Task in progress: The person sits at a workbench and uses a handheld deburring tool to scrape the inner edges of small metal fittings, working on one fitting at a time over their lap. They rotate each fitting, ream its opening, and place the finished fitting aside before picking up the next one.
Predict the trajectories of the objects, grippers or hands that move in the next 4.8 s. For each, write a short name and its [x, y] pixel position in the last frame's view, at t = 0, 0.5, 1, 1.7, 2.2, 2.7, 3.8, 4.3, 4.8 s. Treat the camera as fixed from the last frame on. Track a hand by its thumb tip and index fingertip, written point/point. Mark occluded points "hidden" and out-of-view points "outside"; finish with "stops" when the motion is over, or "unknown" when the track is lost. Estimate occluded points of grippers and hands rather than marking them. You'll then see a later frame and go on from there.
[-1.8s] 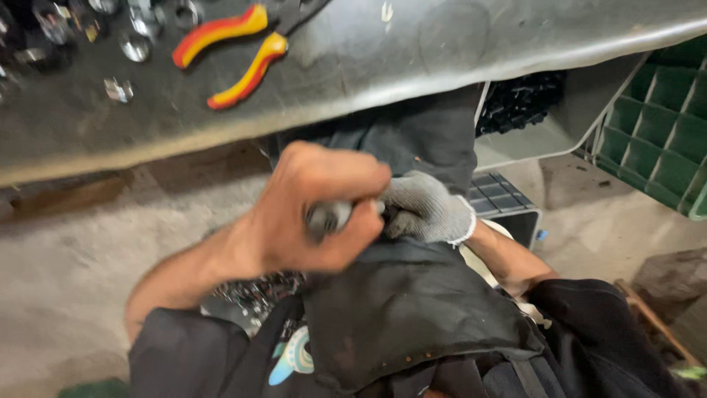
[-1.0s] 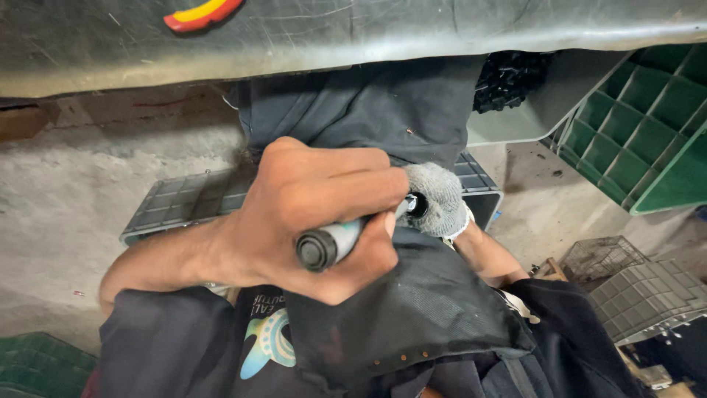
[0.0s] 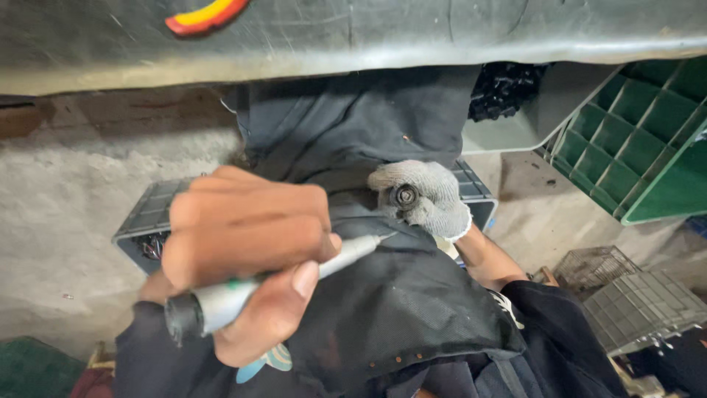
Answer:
silver pen-shaped deburring tool: [282, 281] [206, 195] [215, 174] [340, 169] [358, 155] [327, 162] [310, 83] [317, 56] outside
black cylindrical lock fitting: [405, 196] [407, 100] hidden hidden hidden hidden hidden hidden hidden
black cylindrical lock fitting: hidden hidden hidden hidden hidden hidden [473, 110] [480, 95] [524, 55]
pair of black-headed keys on a ring: hidden hidden hidden hidden hidden hidden [418, 113] [399, 111] outside
left hand: [322, 267]/[324, 229] [171, 197]/[217, 181] [177, 169]/[214, 162] [345, 154]/[338, 153] [367, 136]/[367, 136] [337, 139]/[337, 143] [392, 148]/[382, 109] [399, 117]/[385, 108] outside
right hand: [414, 210]/[385, 183] [396, 118]/[378, 44] unknown

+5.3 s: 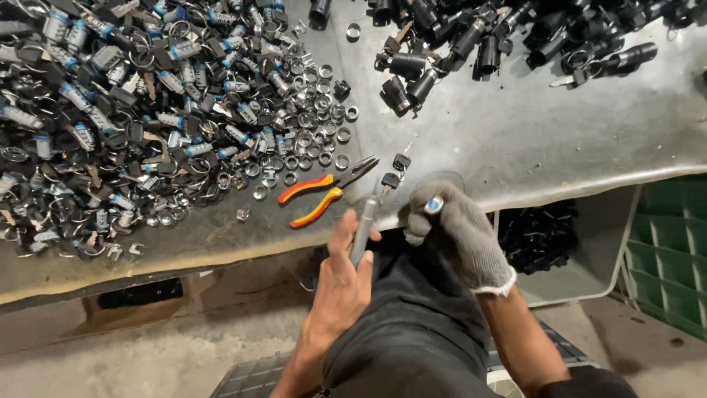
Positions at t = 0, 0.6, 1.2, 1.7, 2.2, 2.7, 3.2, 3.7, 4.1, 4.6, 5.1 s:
silver pen-shaped deburring tool: [363, 230] [410, 283] [434, 296] [439, 300] [432, 307] [431, 326] [421, 312] [419, 316] [413, 310] [419, 319] [416, 290]
black cylindrical lock fitting: [434, 207] [460, 251] [478, 273] [476, 276] [468, 283] [470, 295] [448, 286] [443, 286] [438, 286] [442, 291] [442, 291]
left hand: [368, 253]/[352, 212] [410, 289]/[417, 260] [430, 307]/[438, 277] [435, 315]/[437, 283] [434, 319]/[431, 288] [434, 330]/[434, 320] [418, 318]/[414, 338] [414, 320]/[410, 348] [410, 315]/[410, 343] [415, 324]/[406, 347] [424, 308]/[421, 275]
right hand: [444, 205]/[421, 198] [455, 263]/[444, 241] [450, 272]/[461, 264] [448, 266]/[452, 272] [431, 282]/[446, 288] [436, 281]/[445, 290] [426, 270]/[428, 290] [421, 277]/[422, 300] [413, 278]/[413, 288] [448, 280]/[433, 302] [430, 286]/[420, 284]

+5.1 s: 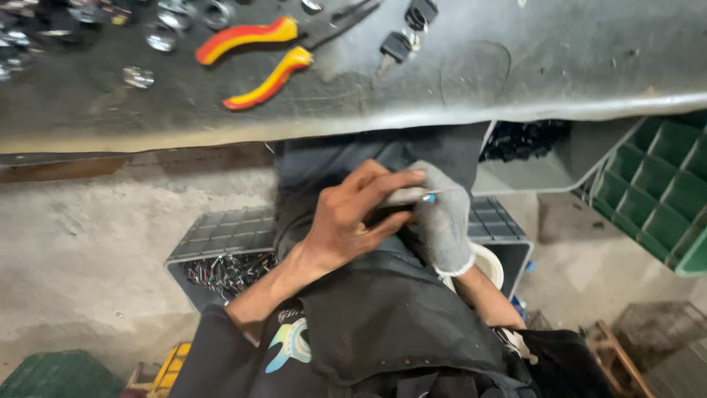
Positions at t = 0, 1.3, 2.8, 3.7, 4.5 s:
silver pen-shaped deburring tool: [398, 198] [328, 125] [360, 183] [337, 175] [329, 224]
black cylindrical lock fitting: [429, 200] hidden [414, 172] [446, 212] [423, 197]
pair of black-headed keys on a ring: [408, 31] [366, 137] hidden hidden hidden
left hand: [403, 218]/[408, 182] [369, 144]/[357, 129] [371, 183]/[375, 170] [333, 187]/[329, 144] [331, 247]/[319, 202]
right hand: [415, 193]/[403, 186] [446, 167]/[438, 164] [420, 184]/[416, 155] [422, 218]/[429, 188] [427, 208]/[409, 168]

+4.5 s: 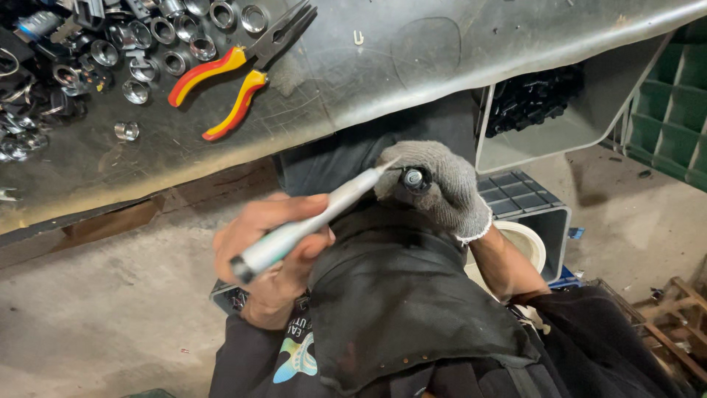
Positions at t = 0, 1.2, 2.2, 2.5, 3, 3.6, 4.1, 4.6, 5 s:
silver pen-shaped deburring tool: [315, 221] [343, 208] [289, 233] [241, 237] [303, 226] [318, 234] [316, 235] stops
black cylindrical lock fitting: [414, 178] [401, 184] [459, 213] [459, 214] hidden hidden hidden hidden hidden
left hand: [318, 242]/[305, 202] [370, 206]/[353, 189] [310, 240]/[329, 206] [279, 208]/[313, 194] [271, 275]/[324, 256] [276, 259]/[339, 259] [356, 167]/[362, 218] [238, 281]/[323, 271] [267, 258]/[336, 260]
right hand: [419, 188]/[396, 154] [397, 193]/[382, 166] [437, 208]/[430, 197] [441, 204]/[440, 196] [404, 161]/[366, 234] [418, 156]/[396, 237] [420, 190]/[408, 240] [394, 207]/[378, 245] [407, 216]/[376, 240]

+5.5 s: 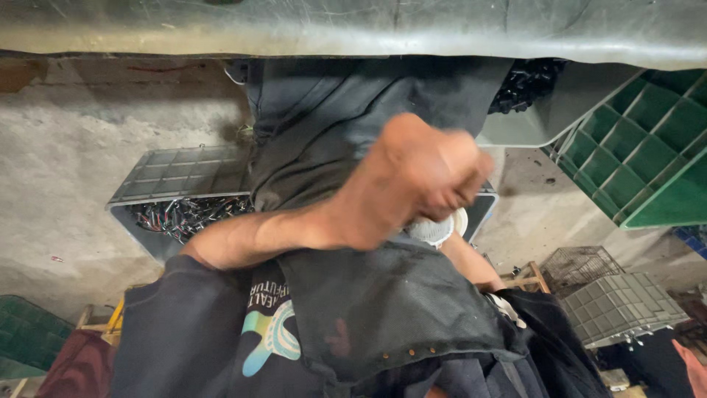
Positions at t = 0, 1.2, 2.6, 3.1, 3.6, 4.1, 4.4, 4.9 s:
silver pen-shaped deburring tool: hidden [150, 190] [333, 165] [312, 137] [344, 65] outside outside outside
black cylindrical lock fitting: hidden hidden hidden outside [448, 25] outside hidden hidden
left hand: [456, 155]/[411, 203] [65, 208]/[192, 185] [328, 156]/[327, 164] [375, 113]/[361, 102] [390, 83]/[365, 25] outside outside outside

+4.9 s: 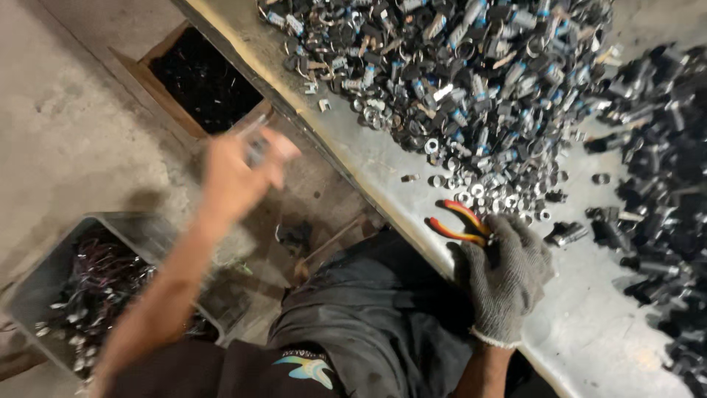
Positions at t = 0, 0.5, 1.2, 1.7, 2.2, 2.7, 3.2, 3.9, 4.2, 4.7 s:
silver pen-shaped deburring tool: [255, 149] [409, 300] [457, 353] [449, 364] [452, 345] [456, 346] [434, 354] [443, 363] stops
black cylindrical lock fitting: [567, 233] [567, 233] [534, 260] [513, 278] [485, 364] [458, 352] [460, 370] [471, 378] [472, 380] [465, 381]
red and yellow needle-nose pliers: [477, 232] [477, 246] [486, 259] stops
left hand: [276, 148]/[280, 154] [427, 298]/[432, 291] [478, 357]/[491, 351] [467, 373]/[476, 366] [475, 351]/[491, 346] [475, 362]/[492, 351] [442, 287]/[443, 322] [436, 362]/[456, 351] [434, 367]/[460, 355] [430, 366]/[460, 358]
right hand: [465, 241]/[489, 219] [460, 261]/[502, 245] [561, 272]/[588, 255] [519, 299]/[561, 291] [508, 379]/[513, 344] [465, 359]/[467, 346] [500, 366]/[480, 367] [509, 364]/[492, 375] [512, 368]/[492, 376] [501, 362]/[484, 375]

